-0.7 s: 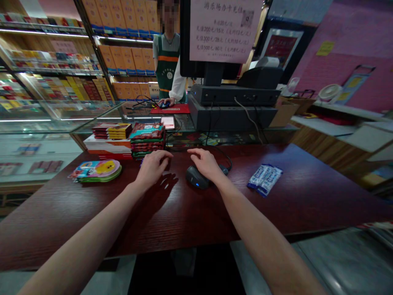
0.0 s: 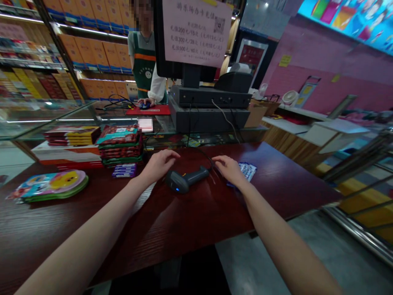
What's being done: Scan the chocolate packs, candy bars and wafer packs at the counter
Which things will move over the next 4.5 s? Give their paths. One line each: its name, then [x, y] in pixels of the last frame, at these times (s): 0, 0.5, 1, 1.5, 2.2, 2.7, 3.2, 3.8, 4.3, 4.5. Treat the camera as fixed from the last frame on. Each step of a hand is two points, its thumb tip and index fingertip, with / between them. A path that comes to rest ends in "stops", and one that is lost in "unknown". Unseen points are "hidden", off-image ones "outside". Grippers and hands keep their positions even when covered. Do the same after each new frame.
blue and white wafer pack: [243, 168] [243, 168] [221, 171] [213, 165] [205, 159] [206, 155] [203, 153] [190, 153] [175, 152] [171, 151]
left hand: [174, 159]/[179, 158] [199, 162]/[204, 161] [204, 166]/[209, 164] [211, 170]/[210, 166] [196, 159]/[196, 160] [197, 154]/[196, 155] [191, 150]/[192, 151] [175, 150]/[177, 151] [158, 152]/[165, 148] [153, 153]/[161, 149]
right hand: [217, 162]/[211, 160] [232, 168]/[229, 168] [223, 162]/[220, 162] [216, 157]/[214, 156] [210, 158]/[205, 152] [213, 158]/[209, 151] [212, 157]/[208, 155] [207, 155]/[204, 152] [196, 152]/[197, 146] [192, 151]/[193, 147]

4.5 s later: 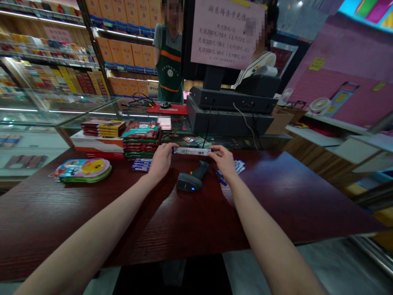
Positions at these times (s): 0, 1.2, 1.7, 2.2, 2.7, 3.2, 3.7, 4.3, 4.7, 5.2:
dark gray barcode scanner: [193, 179] [193, 179] [193, 179] [193, 179] [193, 180] [190, 179] [195, 172] [203, 165] stops
blue and white wafer pack: [192, 151] [189, 159] [188, 159] [181, 156] [177, 154] [175, 153] stops
left hand: [171, 151]/[179, 148] [177, 163]/[181, 153] [176, 162]/[179, 153] [170, 160]/[174, 151] [167, 158]/[170, 150] [165, 157]/[168, 148] [163, 156]/[166, 147] stops
right hand: [209, 153]/[209, 149] [201, 159]/[202, 155] [201, 159]/[200, 153] [212, 165]/[200, 154] [205, 179]/[192, 168] [199, 181]/[191, 173] [203, 177]/[193, 165] [208, 172]/[203, 162] [210, 173]/[205, 163] [211, 172]/[205, 163]

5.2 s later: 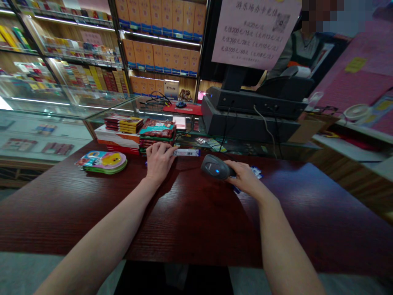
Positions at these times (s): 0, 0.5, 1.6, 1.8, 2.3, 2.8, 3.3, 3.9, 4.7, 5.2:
dark gray barcode scanner: [218, 169] [218, 170] [202, 181] stops
blue and white wafer pack: [185, 152] [186, 152] [186, 152] [187, 152] [197, 158] [198, 161] [198, 159] [196, 156] [200, 152] [195, 154]
left hand: [175, 155]/[178, 148] [175, 155]/[177, 147] [176, 156]/[178, 147] [177, 156]/[180, 148] [185, 160]/[188, 152] [186, 162]/[190, 154] [185, 159]/[185, 150] [177, 151]/[179, 148] [181, 152]/[182, 147] [175, 154]/[177, 147]
right hand: [225, 177]/[218, 167] [224, 177]/[218, 167] [214, 187]/[204, 176] [213, 183]/[204, 173] [212, 165]/[212, 153] [210, 164]/[210, 162] [212, 164]/[212, 162] [216, 160]/[214, 160] [222, 159]/[219, 155] [214, 162]/[213, 157]

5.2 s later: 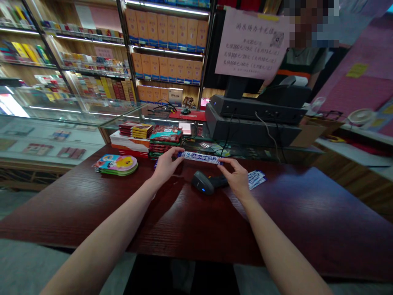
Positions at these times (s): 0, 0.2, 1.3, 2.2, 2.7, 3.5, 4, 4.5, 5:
blue and white wafer pack: [201, 157] [189, 158] [121, 156] [117, 150] [110, 150] [105, 155] [106, 154] [106, 158] [106, 157]
left hand: [183, 158]/[184, 151] [173, 159]/[174, 152] [117, 155]/[120, 149] [114, 151]/[119, 147] [107, 150]/[113, 148] [102, 151]/[104, 153] [106, 153]/[108, 151] [106, 156]/[107, 154] [107, 156]/[108, 154]
right hand: [219, 165]/[218, 160] [211, 165]/[209, 157] [151, 169]/[154, 155] [136, 165]/[148, 152] [131, 164]/[141, 151] [128, 171]/[135, 155] [125, 170]/[134, 154] [124, 173]/[134, 156] [122, 174]/[134, 155]

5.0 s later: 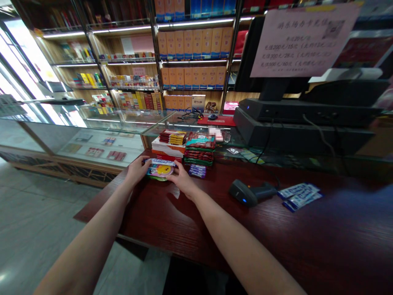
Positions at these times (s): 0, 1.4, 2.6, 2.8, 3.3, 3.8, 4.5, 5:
blue and white wafer pack: [162, 162] [167, 163] [168, 162] stops
left hand: [150, 160]/[150, 159] [155, 161]/[158, 160] [157, 162]/[159, 162] [157, 159]/[160, 160] [172, 154]/[174, 154] [210, 155]/[210, 155] [258, 167]/[258, 165] [291, 187]/[288, 186]
right hand: [166, 177]/[173, 160] [171, 170]/[174, 160] [174, 171]/[175, 162] [175, 175]/[174, 164] [195, 167]/[191, 155] [246, 164]/[241, 152] [309, 185]/[300, 174] [320, 194]/[307, 181]

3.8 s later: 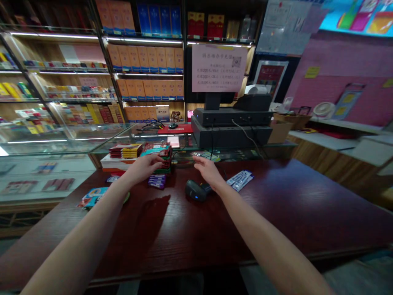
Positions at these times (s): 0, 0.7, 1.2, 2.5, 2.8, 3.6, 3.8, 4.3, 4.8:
blue and white wafer pack: [239, 179] [239, 179] [239, 179] [242, 176] [233, 170] [199, 166] [195, 168] [189, 172] [188, 173]
left hand: [162, 164]/[163, 163] [204, 166]/[206, 165] [229, 177]/[229, 176] [234, 180]/[236, 172] [221, 172]/[224, 166] [185, 165]/[189, 161] [180, 169]/[184, 166] [177, 177]/[179, 169] [175, 177]/[178, 170]
right hand: [194, 165]/[190, 156] [243, 172]/[238, 165] [252, 177]/[243, 169] [252, 176]/[247, 171] [245, 172]/[240, 170] [210, 167]/[209, 164] [204, 168]/[204, 165] [199, 172]/[199, 169] [202, 172]/[201, 168]

